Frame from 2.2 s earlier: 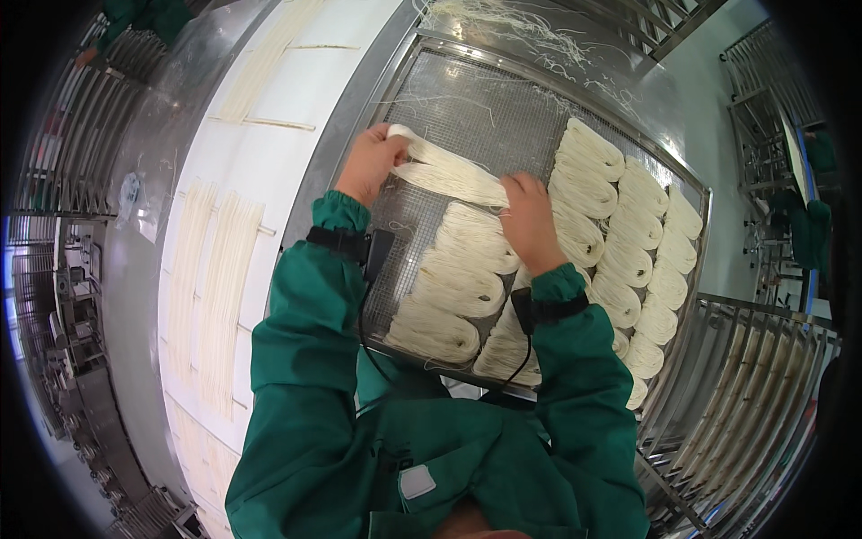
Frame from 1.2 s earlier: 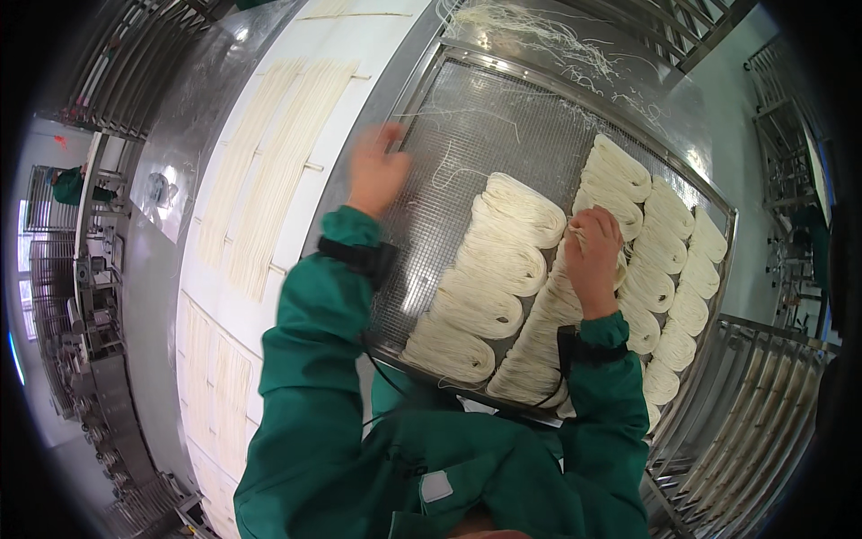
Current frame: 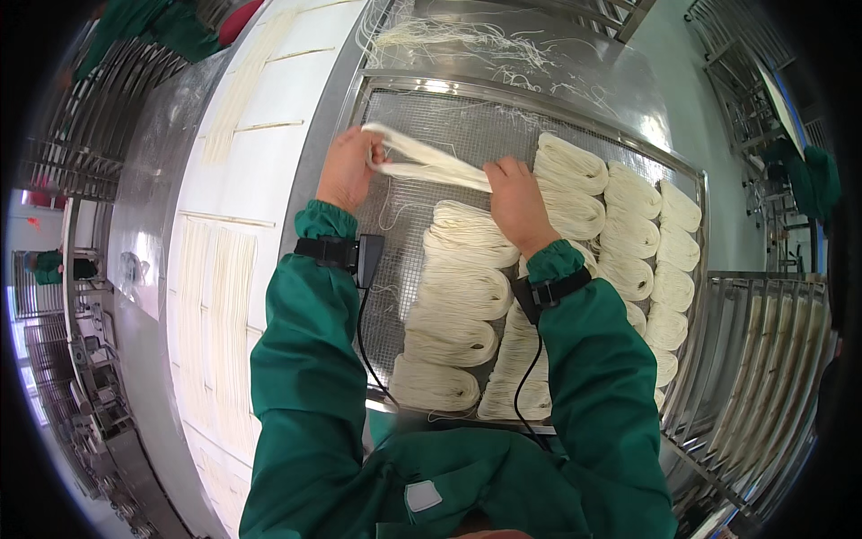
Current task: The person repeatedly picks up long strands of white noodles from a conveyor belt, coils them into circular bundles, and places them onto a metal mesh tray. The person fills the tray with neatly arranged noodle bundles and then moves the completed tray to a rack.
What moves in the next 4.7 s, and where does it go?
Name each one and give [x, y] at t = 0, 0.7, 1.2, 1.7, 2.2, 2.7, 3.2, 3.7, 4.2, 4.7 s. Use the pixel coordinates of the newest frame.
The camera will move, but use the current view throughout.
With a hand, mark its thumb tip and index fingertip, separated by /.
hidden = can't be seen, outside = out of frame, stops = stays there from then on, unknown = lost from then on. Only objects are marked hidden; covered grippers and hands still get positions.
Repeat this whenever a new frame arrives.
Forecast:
white noodle bundle: [428, 159] [490, 186] stops
white noodle bundle: hidden hidden [258, 160] [316, 66] [450, 78] [487, 133] [491, 146] stops
white noodle bundle: hidden hidden hidden hidden hidden hidden hidden [231, 371] [240, 309] [288, 364]
left hand: [381, 133]/[385, 135] [473, 160]/[480, 149] [305, 138]/[262, 117] [327, 85]/[320, 93] [411, 55]/[416, 57] [475, 117]/[482, 116] [462, 114]/[468, 111] [282, 342]/[246, 307] [260, 299]/[253, 299] [280, 346]/[284, 337]
right hand: [497, 191]/[487, 169] [519, 198]/[516, 189] [556, 209]/[555, 197] [544, 183]/[539, 164] [489, 126]/[485, 102] [538, 146]/[528, 125] [530, 148]/[529, 146] [570, 213]/[566, 204] [482, 307]/[474, 303] [363, 334]/[343, 300]

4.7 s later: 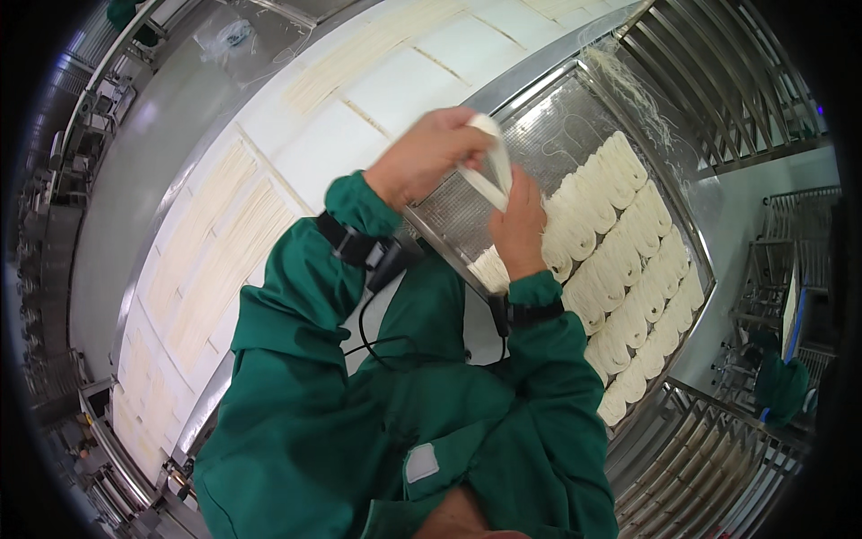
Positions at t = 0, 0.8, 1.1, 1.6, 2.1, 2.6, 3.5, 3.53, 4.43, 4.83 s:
white noodle bundle: [492, 162] [474, 227] [463, 221] stops
white noodle bundle: hidden [293, 177] [293, 177] [389, 101] [549, 124] [486, 170] [503, 191] stops
white noodle bundle: hidden hidden hidden hidden hidden [410, 80] [410, 80] [410, 80] [548, 97] [537, 140]
left hand: [486, 148]/[491, 146] [466, 222]/[483, 207] [442, 191]/[457, 176] [400, 109]/[386, 102] [546, 129]/[550, 133] [470, 146]/[477, 141] [420, 116]/[407, 79] [408, 105]/[388, 73] [523, 72]/[529, 76] [518, 129]/[521, 125]
right hand: [492, 204]/[508, 167] [493, 250]/[492, 244] [483, 250]/[484, 240] [504, 254]/[505, 245] [507, 159]/[544, 125] [522, 214]/[520, 191] [538, 224]/[541, 214] [539, 225]/[542, 214] [541, 165]/[549, 140] [553, 186]/[552, 165]

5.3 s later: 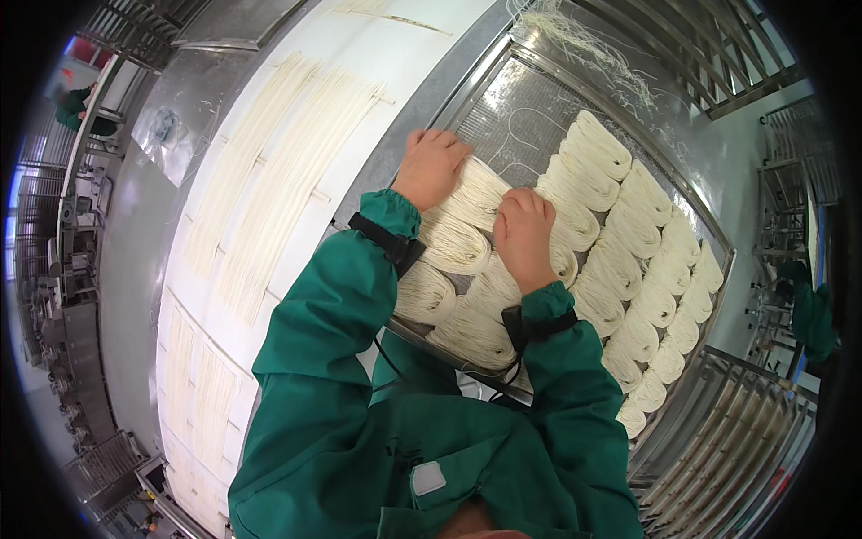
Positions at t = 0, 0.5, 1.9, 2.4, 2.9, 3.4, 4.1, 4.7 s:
white noodle bundle: [285, 189] [322, 110] [526, 145] [507, 147] stops
white noodle bundle: hidden hidden [303, 166] [303, 166] [402, 37] [576, 46] [549, 109] [533, 112]
left hand: [461, 160]/[475, 150] [345, 113]/[312, 94] [522, 144]/[526, 142] [469, 114]/[478, 99] [402, 55]/[383, 54] [552, 30]/[556, 37] [541, 102]/[545, 105] [437, 65]/[415, 28]
right hand: [499, 215]/[500, 207] [530, 224]/[532, 216] [552, 164]/[551, 143] [532, 171]/[534, 162] [563, 183]/[566, 170] [531, 89]/[555, 56] [571, 133]/[567, 115] [565, 138]/[567, 130]

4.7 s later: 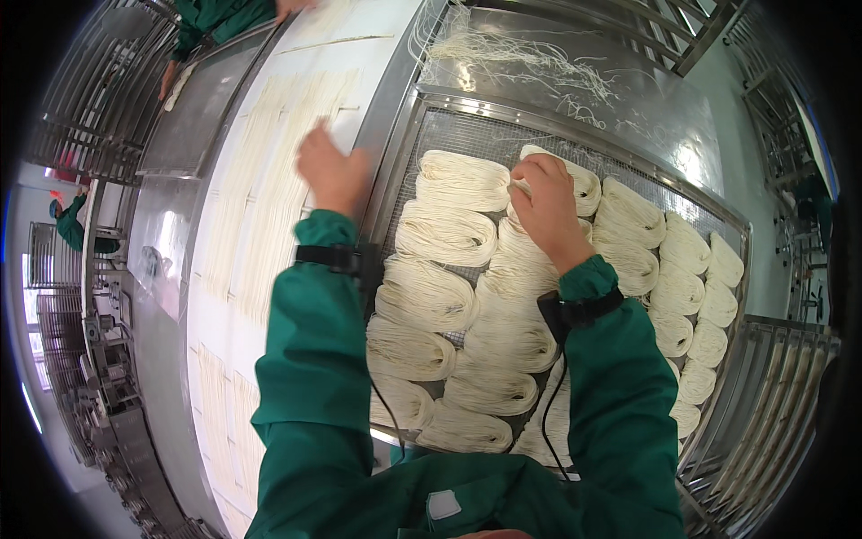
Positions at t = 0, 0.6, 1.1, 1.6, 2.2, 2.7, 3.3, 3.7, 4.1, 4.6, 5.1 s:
white noodle bundle: [515, 288] [515, 288] [515, 288] [515, 288] [515, 288] [515, 288] [528, 275] [694, 312] [730, 403] [739, 396] hidden
white noodle bundle: [517, 239] [517, 239] [517, 239] [517, 239] [517, 239] [517, 239] [541, 220] [714, 287] [739, 399] [748, 395] hidden
white noodle bundle: [576, 183] [576, 183] [576, 183] [576, 183] [576, 183] [576, 183] [584, 198] [758, 294] [760, 411] hidden hidden
white noodle bundle: [400, 404] [400, 404] [400, 404] [400, 404] [400, 404] [400, 404] [385, 403] [537, 304] [697, 354] [720, 350] [769, 380]
white noodle bundle: [411, 353] [411, 353] [411, 353] [411, 353] [411, 353] [411, 353] [403, 349] [605, 272] [718, 353] [734, 352] hidden
white noodle bundle: [426, 296] [426, 296] [426, 296] [426, 296] [426, 296] [426, 296] [425, 290] [654, 244] [734, 354] [745, 356] hidden
white noodle bundle: [446, 234] [446, 234] [446, 234] [446, 234] [446, 234] [446, 234] [445, 227] [683, 220] [744, 352] [753, 357] hidden
white noodle bundle: [463, 181] [463, 181] [463, 181] [463, 181] [463, 181] [463, 181] [466, 177] [709, 208] [755, 354] [760, 361] hidden
white noodle bundle: [287, 182] [379, 101] [424, 104] [484, 131] [474, 134] [474, 134] [478, 131] [718, 194] [760, 351] hidden hidden
metal mesh tray: [550, 283] [550, 283] [550, 283] [550, 283] [550, 283] [555, 261] [546, 278] [611, 328] [654, 410] [673, 405] [716, 402]
left hand: [358, 152]/[321, 120] [387, 78]/[395, 89] [366, 78]/[370, 80] [474, 117]/[482, 115] [421, 115]/[423, 104] [420, 436]/[419, 433] [381, 371]/[384, 360] [497, 354]/[515, 334] [665, 387]/[666, 372] [687, 402]/[685, 403] [732, 409]/[736, 401]
right hand: [515, 190]/[515, 180] [509, 159]/[512, 125] [490, 133]/[483, 114] [525, 134]/[519, 117] [543, 161]/[544, 151] [695, 389]/[693, 389] [684, 395]/[673, 400] [631, 497]/[612, 502] [618, 536]/outside [644, 517]/[632, 517] [720, 457]/[725, 464]

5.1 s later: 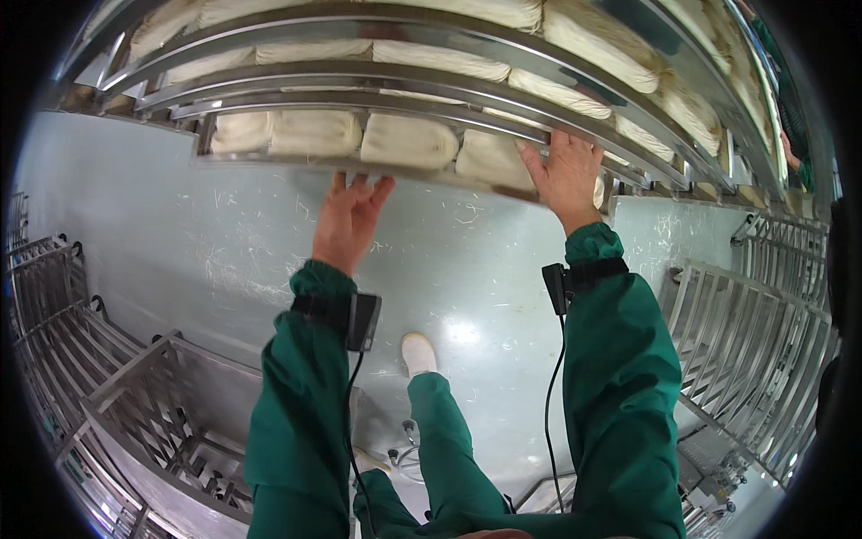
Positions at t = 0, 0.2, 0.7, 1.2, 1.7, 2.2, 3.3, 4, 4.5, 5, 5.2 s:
metal mesh tray: hidden hidden [415, 145] [366, 314] [267, 426] [241, 468] [255, 484] stops
left hand: [362, 192]/[360, 155] [374, 154]/[367, 115] [381, 151]/[386, 151] [330, 460]/[332, 431] outside outside outside outside outside [318, 536]/[303, 529] [328, 527]/[314, 522]
right hand: [521, 151]/[553, 120] [522, 145]/[543, 128] [522, 140]/[547, 125] [572, 323]/[584, 329] [482, 363]/[488, 363] [203, 383]/[205, 351] [266, 490]/[236, 474] outside [345, 526]/[323, 529] [349, 533]/[340, 537] [344, 519]/[337, 522]

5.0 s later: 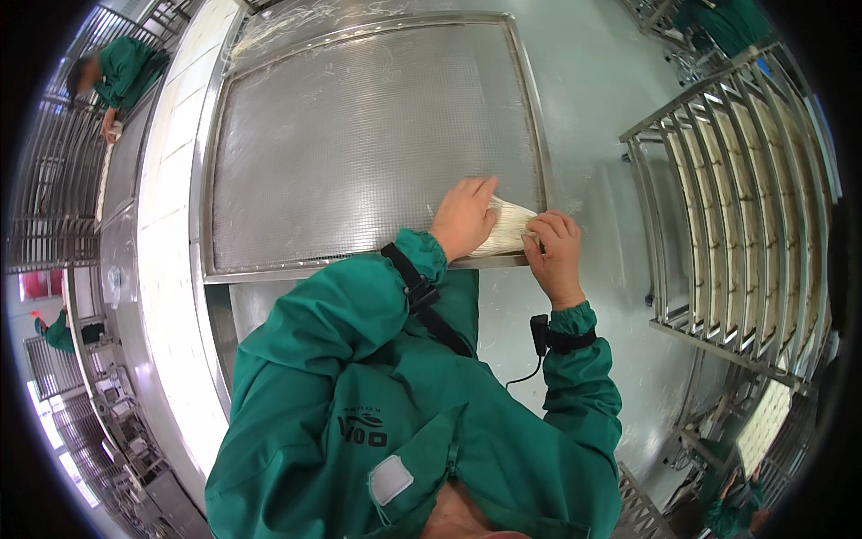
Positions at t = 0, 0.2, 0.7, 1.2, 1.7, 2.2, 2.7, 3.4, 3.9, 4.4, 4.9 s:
white noodle bundle: hidden hidden hidden [182, 198] [220, 133] [429, 158] [513, 187] [488, 189] stops
white noodle bundle: hidden hidden hidden hidden hidden hidden hidden hidden [186, 319] [191, 244] [440, 129]
left hand: [489, 208]/[496, 192] [482, 220]/[491, 205] [401, 205]/[394, 177] [189, 198]/[176, 205] [249, 127]/[256, 123] [392, 151]/[392, 147] [510, 187]/[516, 186] [443, 163]/[444, 148] [199, 332]/[170, 327] [198, 254]/[201, 255] [397, 118]/[400, 116]
right hand: [538, 237]/[536, 228] [539, 232]/[538, 226] [526, 229]/[535, 197] [570, 224]/[586, 204] [434, 175]/[450, 128] [495, 176]/[489, 161] [540, 203]/[539, 184] [545, 189]/[559, 164] [570, 187]/[588, 177] [461, 181]/[478, 145] [499, 140]/[491, 126]

